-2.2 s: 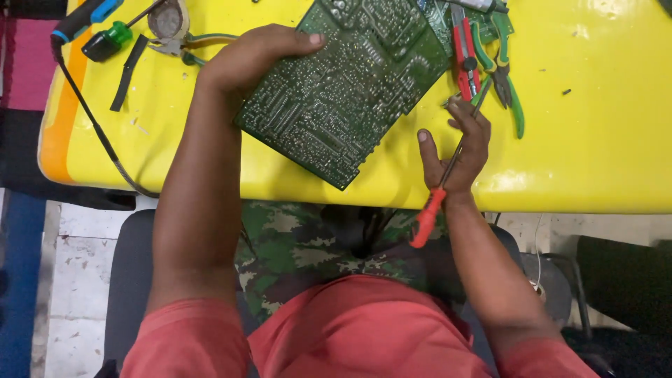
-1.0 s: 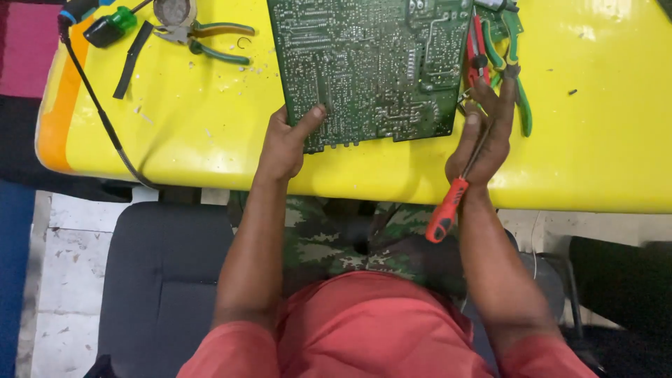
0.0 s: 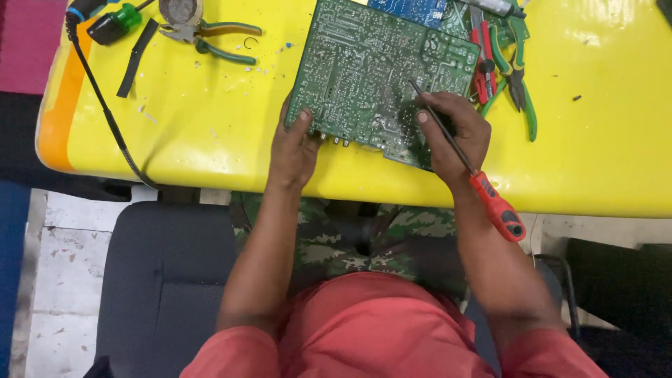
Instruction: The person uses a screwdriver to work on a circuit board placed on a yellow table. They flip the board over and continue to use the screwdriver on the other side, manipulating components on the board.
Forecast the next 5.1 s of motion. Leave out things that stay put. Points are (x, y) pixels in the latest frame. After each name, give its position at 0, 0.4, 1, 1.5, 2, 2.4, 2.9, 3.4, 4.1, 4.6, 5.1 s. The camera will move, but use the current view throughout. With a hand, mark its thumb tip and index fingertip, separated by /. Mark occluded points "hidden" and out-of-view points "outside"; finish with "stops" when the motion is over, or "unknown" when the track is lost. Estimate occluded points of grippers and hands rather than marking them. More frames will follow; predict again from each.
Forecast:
large green circuit board: (380, 82) (382, 72) (382, 78) (380, 86) (384, 88) (393, 93) (382, 118) (380, 121) (383, 110) stops
red-handled screwdriver: (469, 168) (464, 173) (454, 187) (468, 164) (446, 175) (464, 185) (436, 194) (429, 194) (428, 192) (433, 191) (442, 192)
left hand: (306, 111)/(299, 89) (345, 108)/(339, 101) (347, 76)/(346, 67) (341, 81)/(340, 63) (341, 81)/(345, 68) (353, 62)/(357, 50) (380, 65)/(386, 58) (290, 80)/(308, 73) (333, 82)/(334, 70) (333, 80)/(334, 67) (330, 83)/(333, 65)
right hand: (424, 113)/(424, 97) (428, 113)/(430, 96) (404, 137)/(405, 120) (411, 113)/(410, 102) (391, 125)/(390, 116) (415, 125)/(417, 112) (396, 141)/(397, 132) (391, 144)/(392, 130) (394, 137)/(393, 126) (393, 139)/(394, 129) (400, 136)/(401, 126)

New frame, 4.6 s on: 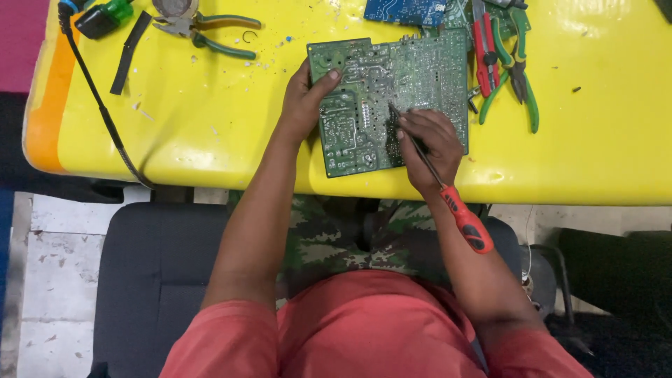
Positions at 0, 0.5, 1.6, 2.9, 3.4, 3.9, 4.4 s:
right hand: (400, 132)/(401, 122) (406, 129)/(408, 119) (405, 130)/(405, 124) (400, 117)/(404, 112) (399, 124)/(401, 124) stops

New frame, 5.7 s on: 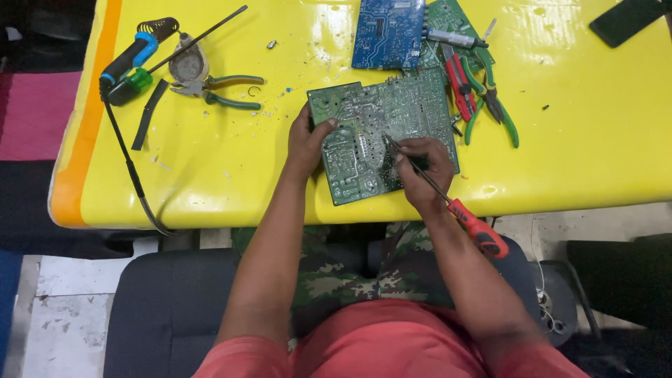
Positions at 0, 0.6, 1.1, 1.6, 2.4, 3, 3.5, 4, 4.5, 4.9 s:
left hand: (336, 122)/(327, 99) (336, 123)/(327, 101) (336, 122)/(328, 101) (336, 122)/(327, 99) (336, 122)/(325, 98) (336, 122)/(325, 98) (336, 123)/(324, 99) (338, 139)/(310, 115) (345, 157)/(323, 131) (326, 146)/(316, 123)

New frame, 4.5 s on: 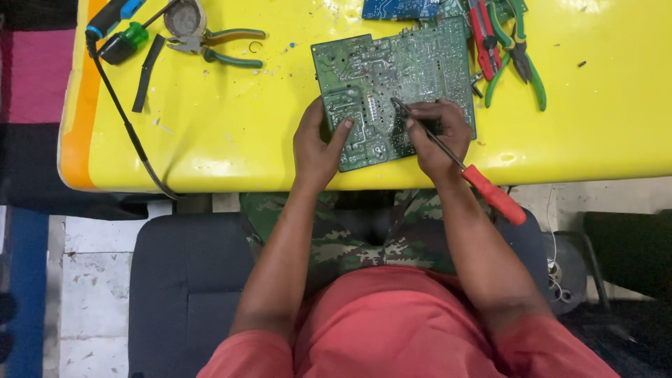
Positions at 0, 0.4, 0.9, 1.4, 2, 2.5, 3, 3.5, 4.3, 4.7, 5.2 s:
large green circuit board: (396, 94) (391, 98) (386, 103) stops
red-handled screwdriver: (461, 165) (470, 163) (458, 161) (456, 173) (456, 178) (467, 176) (460, 174) (474, 166) (470, 170) (466, 168) (459, 167)
left hand: (351, 119)/(329, 90) (331, 107)/(321, 81) (321, 110)/(315, 86) (319, 114)/(316, 90) stops
right hand: (411, 118)/(412, 118) (413, 116)/(417, 113) (404, 117)/(405, 115) (401, 127)/(405, 128) (400, 131)/(405, 134) (407, 131)/(411, 135) (404, 131)/(407, 133) (405, 130)/(409, 134) (402, 132)/(406, 137) (400, 131)/(404, 135) (402, 125)/(406, 127)

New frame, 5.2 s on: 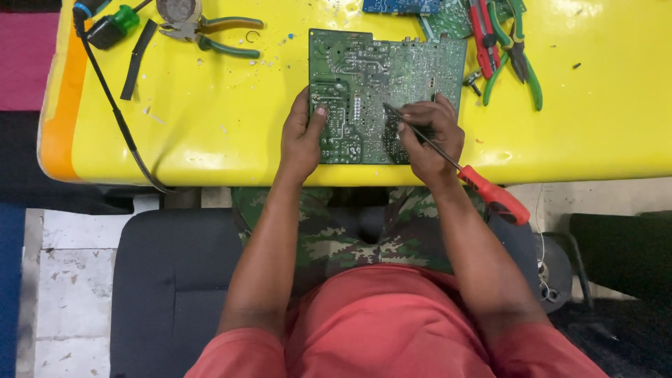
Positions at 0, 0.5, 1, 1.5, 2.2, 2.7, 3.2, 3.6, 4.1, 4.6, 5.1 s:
red-handled screwdriver: (458, 166) (467, 170) (459, 167) (473, 166) (468, 167) (465, 168) (465, 165) stops

